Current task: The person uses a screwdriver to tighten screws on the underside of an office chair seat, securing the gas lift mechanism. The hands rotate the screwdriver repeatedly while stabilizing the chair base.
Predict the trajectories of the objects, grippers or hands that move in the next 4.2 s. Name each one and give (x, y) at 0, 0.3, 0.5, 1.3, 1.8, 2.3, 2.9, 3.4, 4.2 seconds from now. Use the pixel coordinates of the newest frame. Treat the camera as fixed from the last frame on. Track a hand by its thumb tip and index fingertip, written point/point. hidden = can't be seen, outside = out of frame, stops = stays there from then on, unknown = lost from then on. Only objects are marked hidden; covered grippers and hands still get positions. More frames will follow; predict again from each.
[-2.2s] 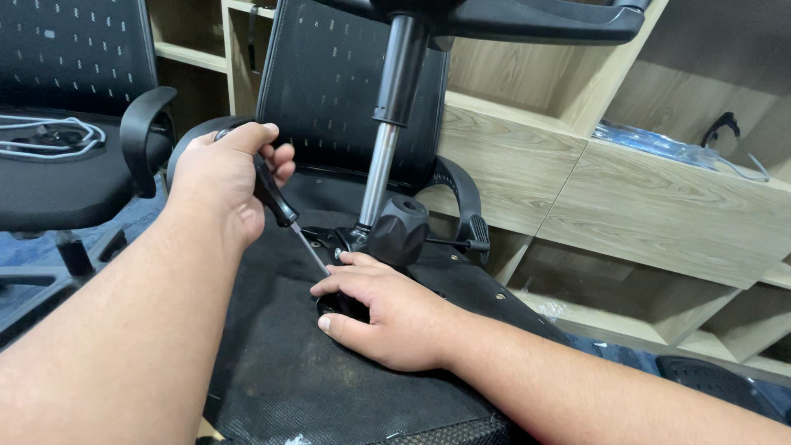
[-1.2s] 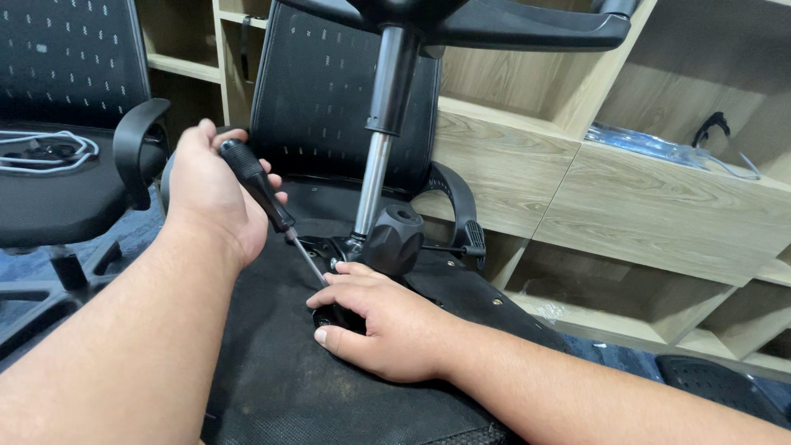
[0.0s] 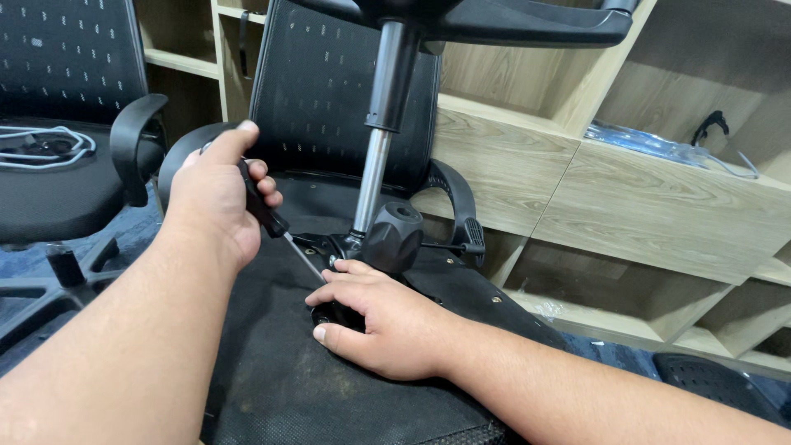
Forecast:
black-handled screwdriver: (268, 218) (276, 203) (279, 210) (269, 212) (270, 211) (256, 217) (260, 219) (276, 208) (263, 223)
left hand: (248, 126)/(244, 138) (229, 123)/(258, 130) (278, 126)/(269, 140) (255, 121)/(244, 129) (263, 127)/(264, 148) (207, 122)/(239, 158) (244, 125)/(251, 149) (264, 125)/(261, 140) (250, 144)/(248, 156)

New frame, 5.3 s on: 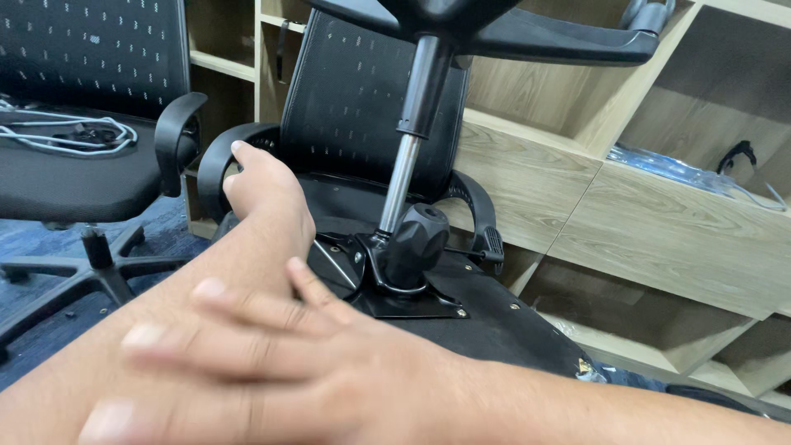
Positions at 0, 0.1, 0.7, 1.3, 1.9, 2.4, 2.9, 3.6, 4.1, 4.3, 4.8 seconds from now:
black-handled screwdriver: (321, 251) (321, 250) (317, 237) (313, 224) (306, 218) (303, 211) (317, 207) (311, 210) (364, 139) (453, 143) (512, 155)
left hand: (233, 147)/(255, 173) (230, 146)/(256, 169) (235, 150)/(271, 157) (267, 136)/(281, 161) (278, 123)/(290, 147) (296, 133)/(289, 139) (310, 126)/(303, 136) (313, 136)/(300, 145) (354, 82)/(377, 112) (483, 144)/(468, 140) (489, 131)/(495, 130)
right hand: outside/(185, 403) outside/(176, 354) (291, 372)/(260, 271) (322, 320)/(341, 255) (327, 327)/(335, 263) (329, 332)/(330, 268) (329, 331)/(330, 272) (330, 331)/(329, 283) (366, 260)/(400, 188) (402, 241)/(463, 165) (533, 147)/(549, 128)

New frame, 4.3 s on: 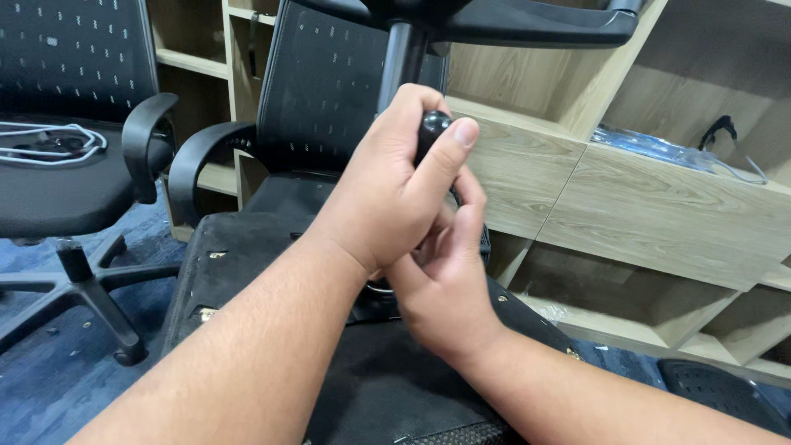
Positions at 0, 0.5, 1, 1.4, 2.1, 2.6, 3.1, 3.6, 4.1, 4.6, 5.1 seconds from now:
black-handled screwdriver: (430, 136) (492, 147) (502, 144) (487, 147) (480, 142) (481, 141) (481, 139) (479, 134) (474, 135) stops
left hand: (461, 137)/(446, 132) (467, 122)/(475, 121) (387, 168)/(422, 202) (418, 197)/(429, 213) (421, 204)/(427, 213) (426, 207)/(427, 217) (430, 206)/(429, 210) (426, 210)/(426, 215) (426, 208)/(428, 211) (422, 208)/(430, 204) (425, 208)/(433, 205)
right hand: (381, 240)/(443, 159) (514, 138)/(530, 117) (536, 116)/(584, 65) (526, 122)/(551, 60) (502, 90)/(517, 72) (517, 87)/(522, 60) (504, 81)/(516, 66) (496, 74)/(508, 52) (503, 86)/(510, 57) (499, 82)/(509, 53) (494, 80)/(498, 49)

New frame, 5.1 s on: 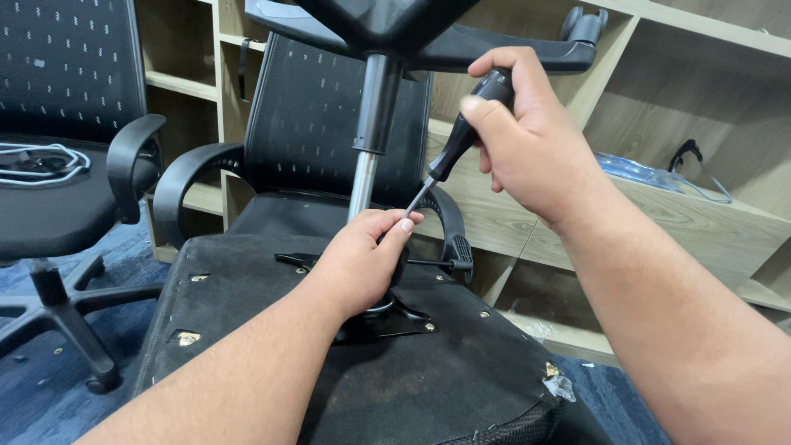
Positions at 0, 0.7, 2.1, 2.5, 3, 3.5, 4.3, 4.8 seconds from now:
right hand: (469, 107)/(473, 78) (458, 96)/(472, 77) (464, 96)/(477, 77) (457, 100)/(473, 67) (467, 106)/(476, 78) (477, 102)/(472, 72) (482, 90)/(476, 84) (492, 97)/(477, 82)

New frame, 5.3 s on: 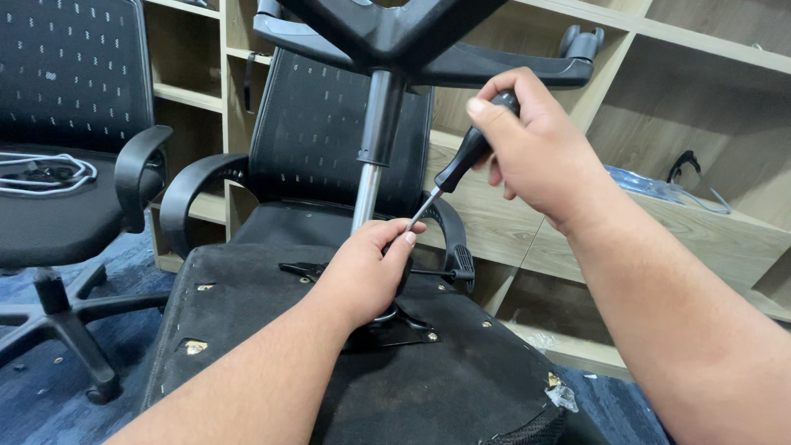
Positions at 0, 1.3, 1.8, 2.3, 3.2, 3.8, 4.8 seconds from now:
black-handled screwdriver: (455, 169) (460, 173) (460, 175) (459, 176) (463, 179) (462, 178) (475, 270)
left hand: (414, 236)/(421, 228) (415, 239)/(423, 224) (414, 237)/(420, 222) (416, 240)/(421, 227) (412, 240)/(419, 226) (411, 241)/(418, 228) (412, 278)/(383, 235)
right hand: (483, 118)/(480, 110) (477, 121)/(487, 112) (482, 132)/(491, 111) (481, 133)/(486, 111) (488, 132)/(491, 122) (486, 129)/(491, 119) (509, 244)/(506, 249)

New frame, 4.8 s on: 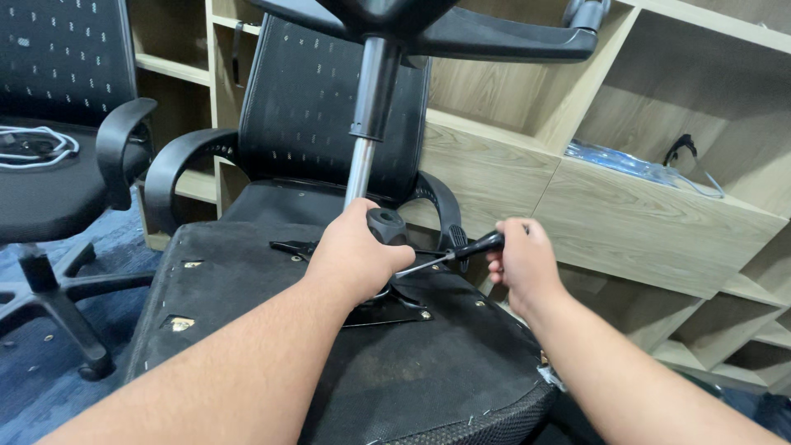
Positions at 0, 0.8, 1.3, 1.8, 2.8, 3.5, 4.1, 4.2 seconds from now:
black-handled screwdriver: (470, 250) (485, 267) (489, 278) (508, 265) (491, 251) (452, 228) (444, 231) (443, 232)
left hand: (405, 257)/(375, 213) (346, 172)/(354, 212) (406, 210)/(385, 231) (415, 222)/(379, 224) (414, 220)/(387, 236) (415, 221)/(386, 233) (406, 209)/(383, 230) (407, 211)/(381, 226)
right hand: (505, 223)/(501, 228) (525, 245)/(520, 255) (532, 242)/(521, 246) (538, 235)/(540, 239) (525, 190)/(529, 192) (471, 144)/(461, 160) (449, 146)/(443, 170) (447, 148)/(444, 175)

